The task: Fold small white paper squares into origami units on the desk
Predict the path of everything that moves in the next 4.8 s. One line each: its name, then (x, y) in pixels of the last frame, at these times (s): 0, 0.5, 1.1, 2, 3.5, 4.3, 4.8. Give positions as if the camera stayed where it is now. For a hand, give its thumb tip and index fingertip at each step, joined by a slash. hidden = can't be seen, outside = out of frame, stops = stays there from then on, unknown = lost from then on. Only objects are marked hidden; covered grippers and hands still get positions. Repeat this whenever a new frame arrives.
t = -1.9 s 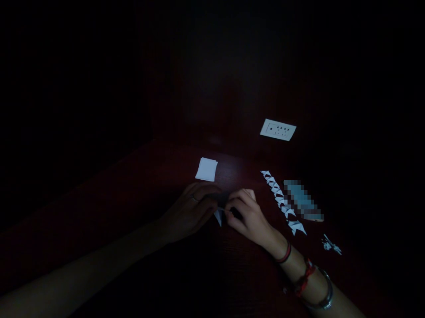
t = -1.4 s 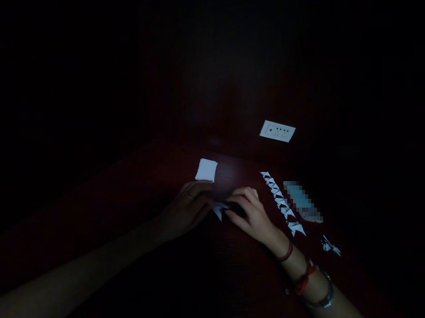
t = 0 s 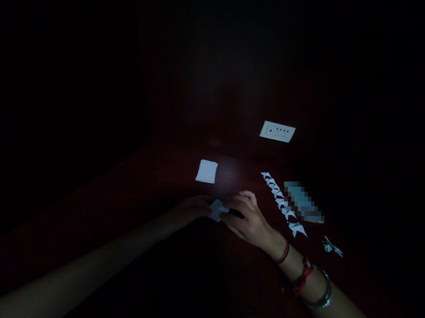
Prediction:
folded white paper: (217, 210) (220, 212) (219, 221) (220, 215) stops
left hand: (210, 210)/(216, 210) (214, 212)/(220, 211) (214, 216)/(220, 218) (212, 211)/(217, 213) (205, 204)/(206, 205) (210, 208)/(213, 205) (209, 209)/(215, 205)
right hand: (227, 221)/(221, 221) (227, 214)/(224, 214) (225, 223)/(223, 221) (228, 218)/(225, 219) (234, 206)/(232, 209) (226, 211)/(220, 203) (228, 212)/(223, 207)

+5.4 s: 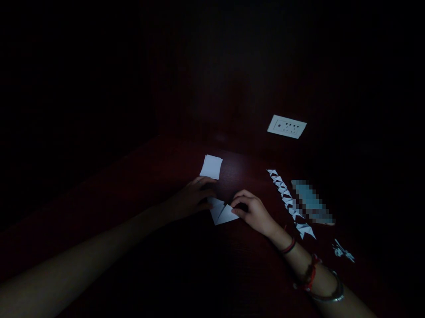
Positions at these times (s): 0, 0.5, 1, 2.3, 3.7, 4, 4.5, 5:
folded white paper: (222, 212) (220, 210) (227, 215) (230, 219) (233, 225) stops
left hand: (213, 206)/(218, 198) (202, 201)/(205, 207) (202, 223)/(218, 222) (224, 221)/(227, 203) (221, 220)/(226, 215) (218, 221)/(226, 214) (221, 216)/(227, 217) (220, 201)/(220, 209)
right hand: (233, 210)/(231, 209) (245, 212)/(243, 219) (242, 212)/(237, 206) (243, 200)/(242, 191) (234, 212)/(233, 189) (234, 213)/(230, 194) (238, 210)/(231, 206) (238, 205)/(230, 207)

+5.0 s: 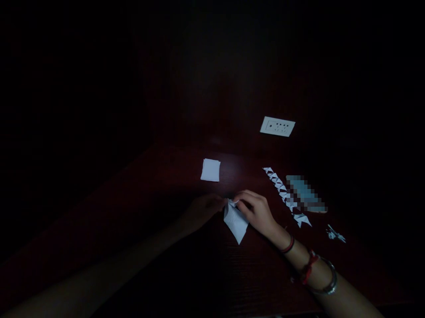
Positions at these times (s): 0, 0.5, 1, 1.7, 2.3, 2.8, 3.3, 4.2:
folded white paper: (236, 221) (237, 216) (236, 215) (232, 207) (229, 198) (229, 197) (229, 197) (233, 198)
left hand: (223, 201)/(223, 208) (228, 207)/(223, 203) (228, 207)/(222, 197) (225, 204)/(224, 197) (224, 201)/(227, 199) (222, 202)/(228, 199) (222, 202)/(228, 198) (222, 205)/(229, 204)

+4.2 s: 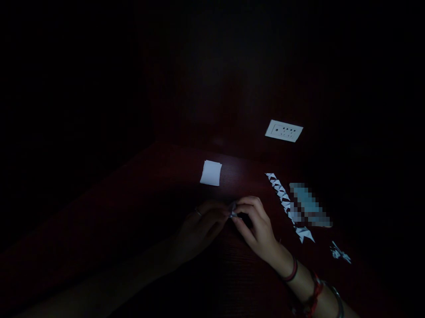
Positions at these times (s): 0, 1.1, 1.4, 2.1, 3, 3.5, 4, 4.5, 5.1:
folded white paper: (233, 212) (231, 222) (230, 224) stops
right hand: (237, 219)/(233, 214) (240, 214)/(238, 215) (237, 218)/(232, 217) (236, 218)/(233, 217) (235, 219)/(232, 218) (233, 222)/(231, 221) (236, 219)/(233, 223) (239, 222)/(236, 225) (238, 221)/(233, 221)

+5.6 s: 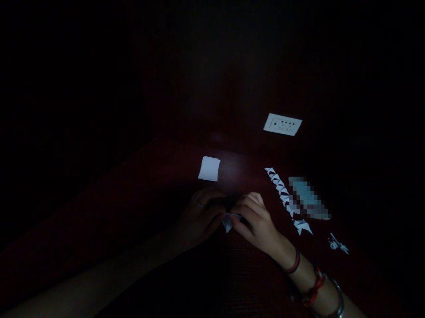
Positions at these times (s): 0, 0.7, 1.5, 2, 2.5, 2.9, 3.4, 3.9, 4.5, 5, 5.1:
folded white paper: (228, 223) (224, 214) (224, 214) (224, 220) (226, 209) (223, 215) (222, 222) (221, 219) (224, 224) (224, 223) (224, 221)

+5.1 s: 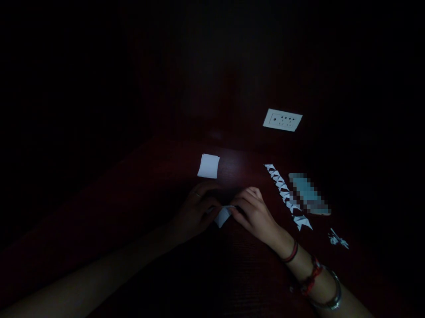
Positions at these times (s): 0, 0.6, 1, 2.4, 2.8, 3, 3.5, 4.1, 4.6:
left hand: (218, 207)/(221, 209) (221, 212)/(225, 211) (224, 215)/(226, 213) (216, 221)/(224, 207) (202, 210)/(213, 206) (209, 204)/(217, 194) (214, 209)/(216, 207) (216, 213)/(222, 193) (218, 213)/(220, 191)
right hand: (233, 209)/(230, 209) (231, 215)/(228, 215) (231, 216)/(227, 216) (237, 210)/(237, 201) (236, 216)/(231, 211) (238, 206)/(234, 207) (235, 213)/(229, 206) (231, 220)/(230, 207) (226, 217)/(229, 219)

